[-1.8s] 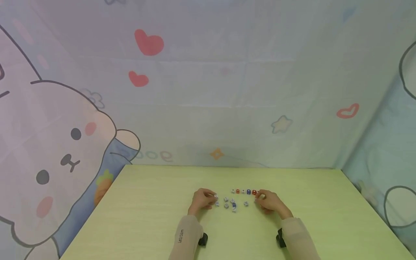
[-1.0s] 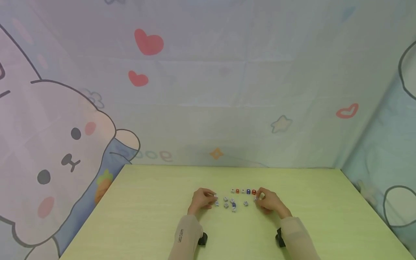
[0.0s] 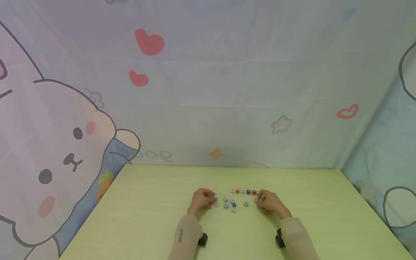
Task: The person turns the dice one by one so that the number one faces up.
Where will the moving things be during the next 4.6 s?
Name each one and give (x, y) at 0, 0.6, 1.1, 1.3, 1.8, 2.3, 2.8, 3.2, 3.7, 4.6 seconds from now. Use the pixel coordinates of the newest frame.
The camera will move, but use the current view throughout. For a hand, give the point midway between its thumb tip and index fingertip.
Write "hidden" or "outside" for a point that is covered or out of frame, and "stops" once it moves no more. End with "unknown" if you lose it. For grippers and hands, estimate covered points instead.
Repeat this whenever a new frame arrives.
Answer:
right hand: (253, 197) (253, 197) (254, 198) (253, 196) (253, 197) (254, 194) (253, 195) (242, 199) stops

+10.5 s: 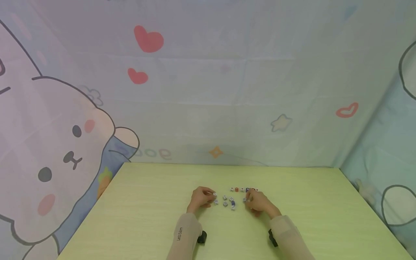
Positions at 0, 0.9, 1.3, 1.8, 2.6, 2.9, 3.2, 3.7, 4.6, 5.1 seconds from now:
white die with colored pips: (245, 200) (245, 200) (244, 200) (242, 199) (243, 199) (245, 199) (245, 199) (254, 194) stops
right hand: (242, 197) (240, 197) (239, 195) (239, 197) (239, 196) (239, 195) (240, 195) (248, 191) (248, 191) (233, 202)

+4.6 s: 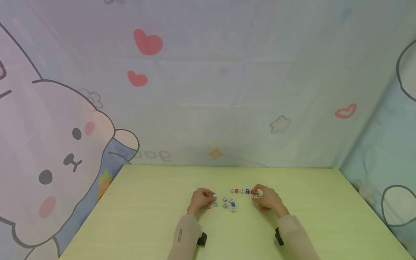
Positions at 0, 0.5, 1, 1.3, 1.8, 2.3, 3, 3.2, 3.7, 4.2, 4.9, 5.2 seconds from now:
white die with colored pips: (233, 209) (233, 209) (233, 209) (235, 209) (239, 208) stops
right hand: (248, 192) (233, 204) (229, 205) (231, 206) (235, 203) stops

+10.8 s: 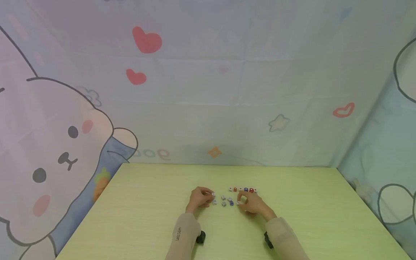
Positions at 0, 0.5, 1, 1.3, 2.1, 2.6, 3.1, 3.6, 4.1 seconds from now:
white die with colored pips: (239, 202) (238, 203) (238, 202) (241, 200) (247, 195) stops
right hand: (235, 199) (235, 198) (234, 198) (237, 196) (243, 190) (254, 187) (253, 191) stops

